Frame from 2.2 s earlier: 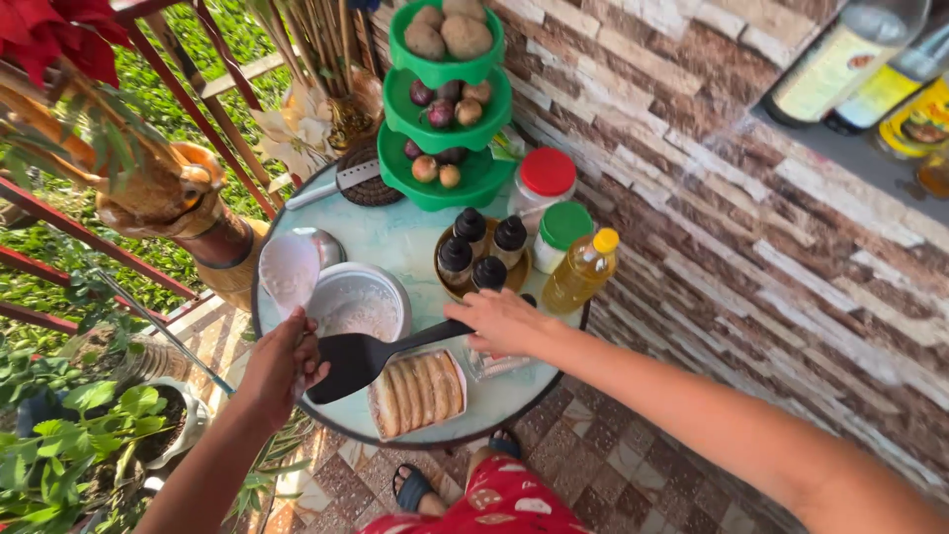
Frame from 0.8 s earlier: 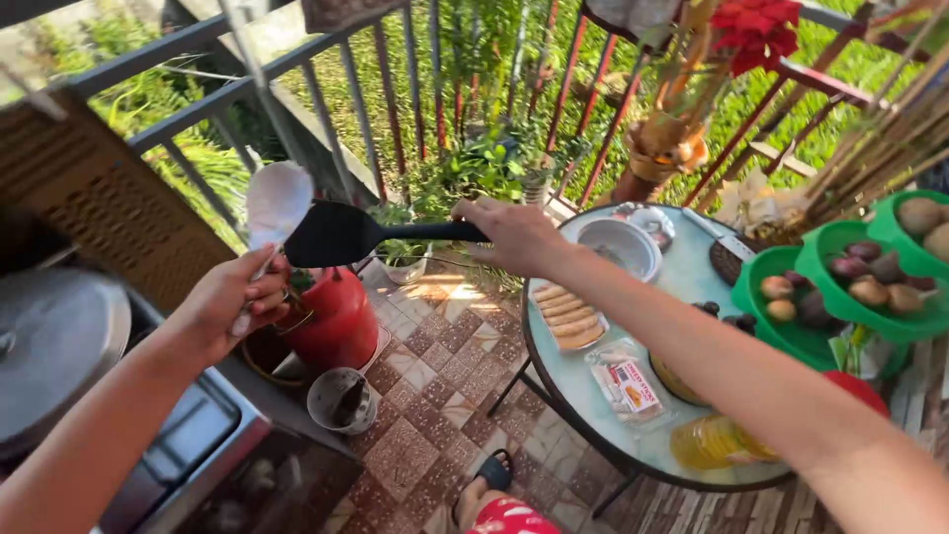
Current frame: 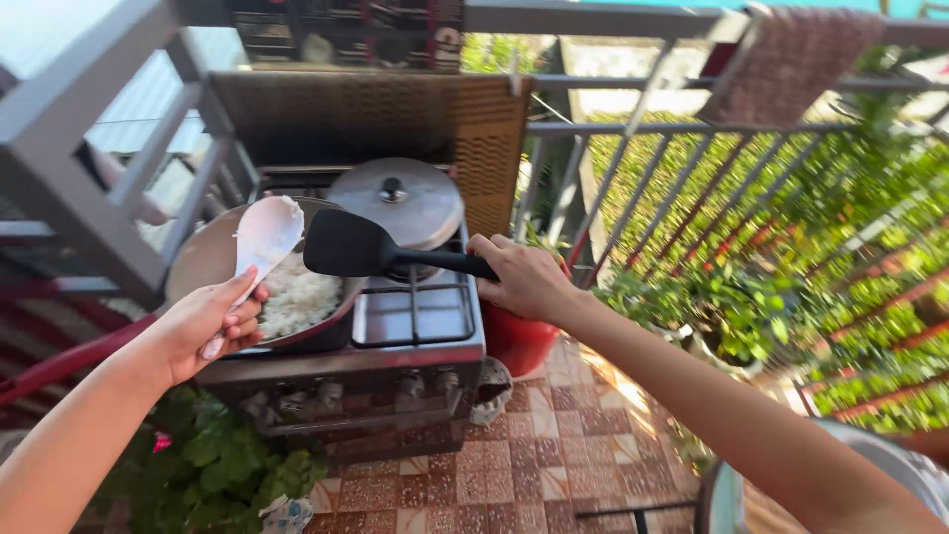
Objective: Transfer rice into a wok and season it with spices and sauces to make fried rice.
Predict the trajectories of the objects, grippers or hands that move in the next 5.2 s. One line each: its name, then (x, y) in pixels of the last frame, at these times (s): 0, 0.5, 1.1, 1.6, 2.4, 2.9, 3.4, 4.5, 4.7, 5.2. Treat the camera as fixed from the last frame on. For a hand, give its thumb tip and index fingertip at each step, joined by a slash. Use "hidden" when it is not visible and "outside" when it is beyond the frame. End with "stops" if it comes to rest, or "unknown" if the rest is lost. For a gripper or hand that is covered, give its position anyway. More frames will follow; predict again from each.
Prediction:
white rice paddle: (264, 245) (177, 272) (170, 259) (186, 276) (193, 278) (192, 295) (193, 279) (200, 278) (198, 281) (188, 274)
black spatula: (385, 252) (280, 239) (228, 273) (237, 259) (227, 256) (222, 281) (231, 257) (242, 246) (230, 268) (231, 270)
left hand: (250, 269)/(260, 300) (174, 300)/(171, 316) (178, 285)/(190, 294) (183, 291)/(193, 298) (181, 291)/(187, 298) (190, 307)/(195, 310) (187, 302)/(195, 309) (191, 301)/(198, 306) (193, 298)/(199, 302) (188, 292)/(196, 301)
right hand: (478, 283)/(473, 250) (362, 282)/(366, 252) (303, 350)/(315, 314) (323, 328)/(325, 290) (304, 329)/(308, 294) (302, 356)/(306, 313) (321, 327)/(322, 295) (318, 320)/(321, 286) (306, 342)/(306, 301) (315, 340)/(312, 305)

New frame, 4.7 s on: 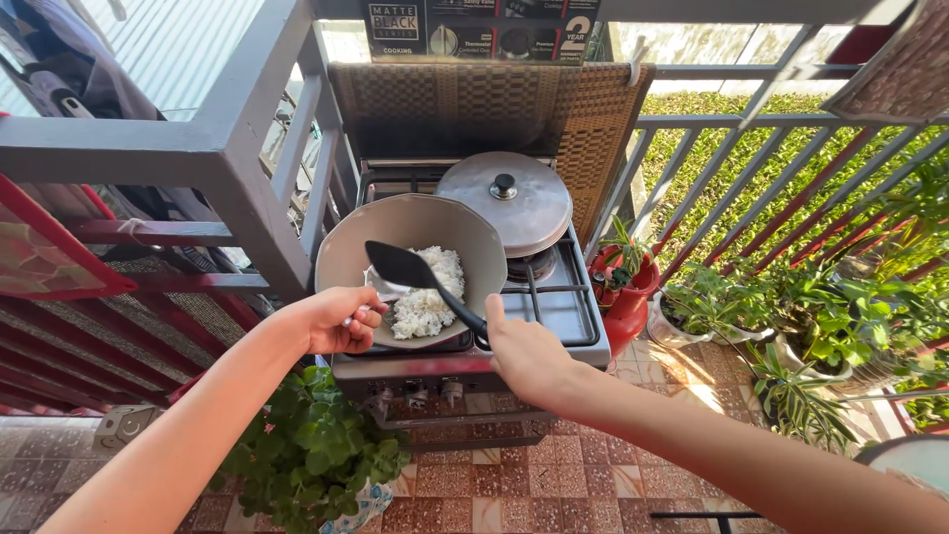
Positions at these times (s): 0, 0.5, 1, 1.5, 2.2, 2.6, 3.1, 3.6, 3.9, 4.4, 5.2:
white rice paddle: (381, 288) (373, 281) (382, 278) (377, 278) (383, 267) (379, 284) (385, 282) (397, 273) (403, 295) (399, 285) (412, 291)
black spatula: (429, 280) (435, 284) (437, 271) (467, 254) (458, 279) (427, 270) (463, 260) (462, 271) (427, 264) (450, 264) (441, 268)
left hand: (376, 305)/(381, 309) (374, 299)/(378, 308) (377, 295)/(381, 304) (367, 312)/(358, 329) (376, 300)/(354, 302) (377, 307)/(364, 332) (374, 324)/(364, 326) (385, 305)/(363, 302) (393, 324)/(370, 313) (387, 318)/(365, 310) (397, 326)/(382, 309)
right hand: (499, 360)/(500, 319) (514, 360)/(513, 324) (516, 354)/(517, 316) (531, 333)/(536, 294) (509, 350)/(517, 318) (491, 362)/(502, 328) (517, 334)/(526, 307) (516, 343)/(525, 312) (496, 345)/(506, 311) (507, 336)/(511, 298) (499, 360)/(510, 325)

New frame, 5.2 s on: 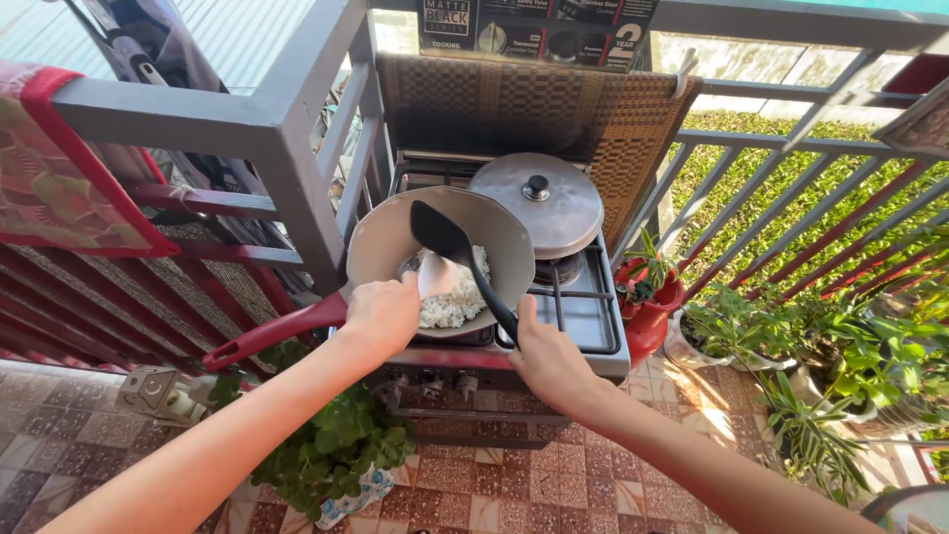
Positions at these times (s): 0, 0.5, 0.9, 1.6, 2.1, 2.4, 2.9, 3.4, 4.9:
white rice paddle: (433, 276) (428, 267) (415, 266) (406, 262) (402, 253) (402, 250) (382, 225) (367, 248) (673, 263)
black spatula: (464, 255) (469, 246) (480, 246) (471, 245) (471, 260) (476, 259) (485, 227) (474, 229) (801, 309)
left hand: (415, 309)/(401, 292) (395, 308)/(393, 287) (408, 285)/(386, 289) (400, 273)/(382, 305) (390, 262)/(385, 285) (388, 259)/(384, 285) (368, 251)/(368, 280) (348, 279)/(356, 306) (632, 292)/(599, 303)
right hand: (516, 352)/(530, 318) (515, 335)/(530, 308) (520, 336)/(538, 309) (514, 336)/(533, 307) (511, 346)/(526, 316) (520, 343)/(534, 314) (543, 325)/(552, 302) (522, 331)/(537, 306) (788, 437)/(816, 439)

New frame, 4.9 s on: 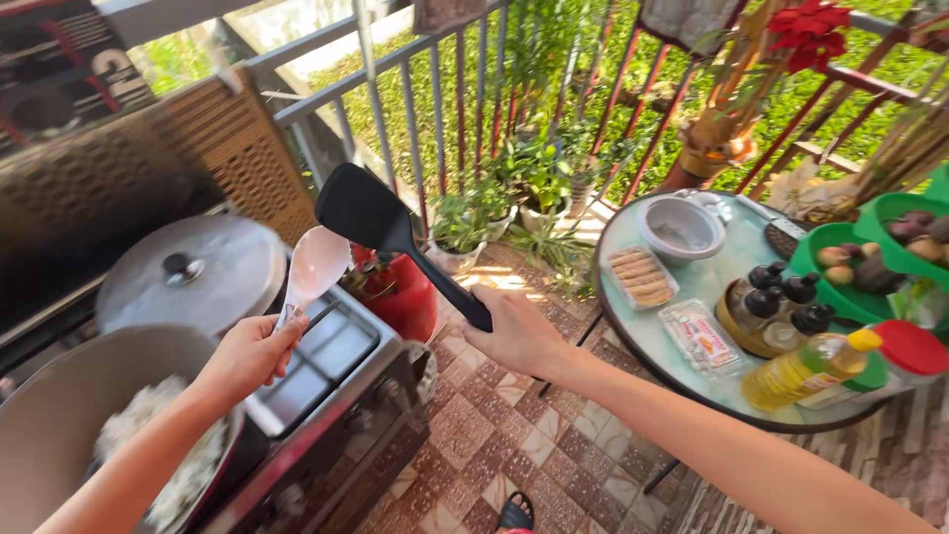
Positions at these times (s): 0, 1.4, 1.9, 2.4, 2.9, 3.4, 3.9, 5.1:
white rice paddle: (313, 270) (616, 160) (648, 157) (656, 179) (665, 200) (663, 207) (660, 207) (678, 185)
black spatula: (400, 240) (695, 160) (718, 162) (722, 169) (727, 165) (722, 164) (720, 176) (708, 171)
left hand: (304, 319)/(289, 351) (594, 176)/(573, 187) (628, 168)/(609, 178) (650, 183)/(631, 189) (649, 196)/(633, 200) (653, 203)/(635, 207) (651, 205)/(633, 206) (679, 158)/(678, 162)
right hand: (464, 327)/(479, 310) (700, 224)/(711, 230) (714, 216)/(724, 225) (721, 215)/(731, 220) (710, 202)/(721, 207) (705, 195)/(714, 203) (700, 205)/(706, 214) (691, 204)/(700, 211)

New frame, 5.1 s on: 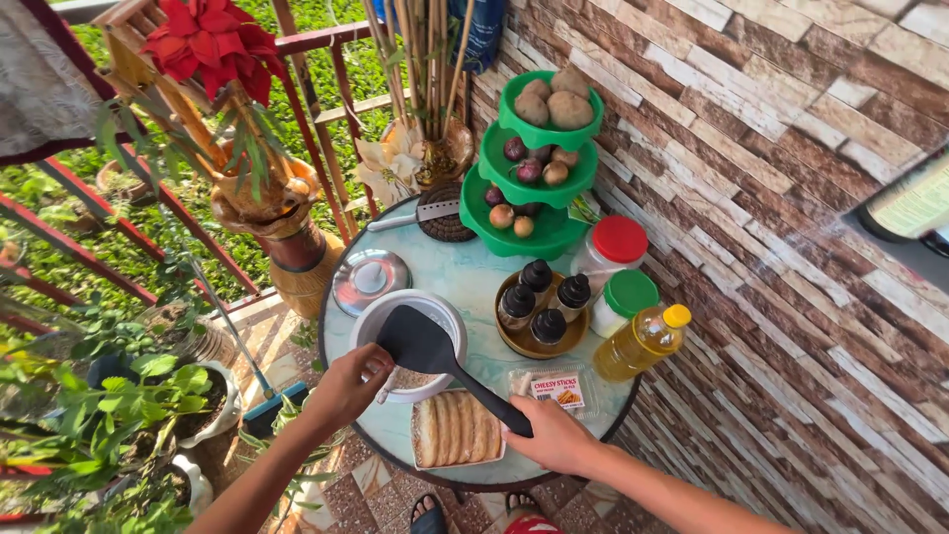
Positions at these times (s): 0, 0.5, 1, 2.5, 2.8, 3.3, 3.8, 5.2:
black spatula: (448, 363) (468, 341) (408, 509) hidden hidden hidden hidden hidden
left hand: (390, 368)/(388, 365) (392, 432)/(388, 424) outside unknown
right hand: (505, 435)/(512, 420) (547, 392)/(555, 376) (524, 488)/(513, 453) unknown

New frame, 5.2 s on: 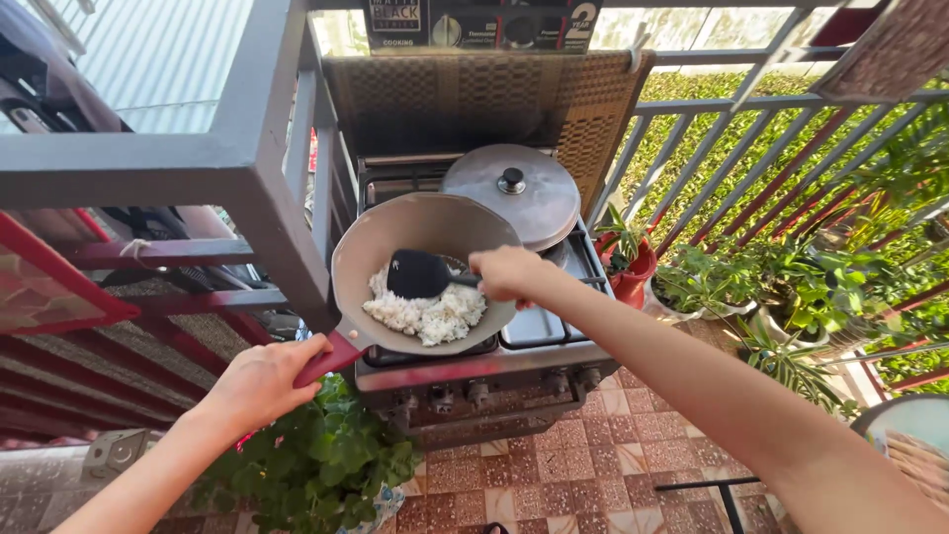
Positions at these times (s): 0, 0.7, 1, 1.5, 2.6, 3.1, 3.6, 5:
black spatula: (442, 277) (467, 265) (454, 250) (496, 293) (459, 287) (464, 289) (464, 289) hidden
left hand: (321, 387)/(324, 349) (317, 390)/(328, 350) (317, 389)/(325, 350) (320, 385)/(325, 347) (326, 383)/(331, 341) (362, 364)/(361, 293) (389, 350)/(401, 272) outside
right hand: (483, 294)/(478, 278) (497, 277)/(497, 265) (495, 262)/(493, 255) (534, 297)/(534, 290) (512, 322)/(537, 293) (495, 298)/(499, 233) (505, 318)/(504, 249) outside

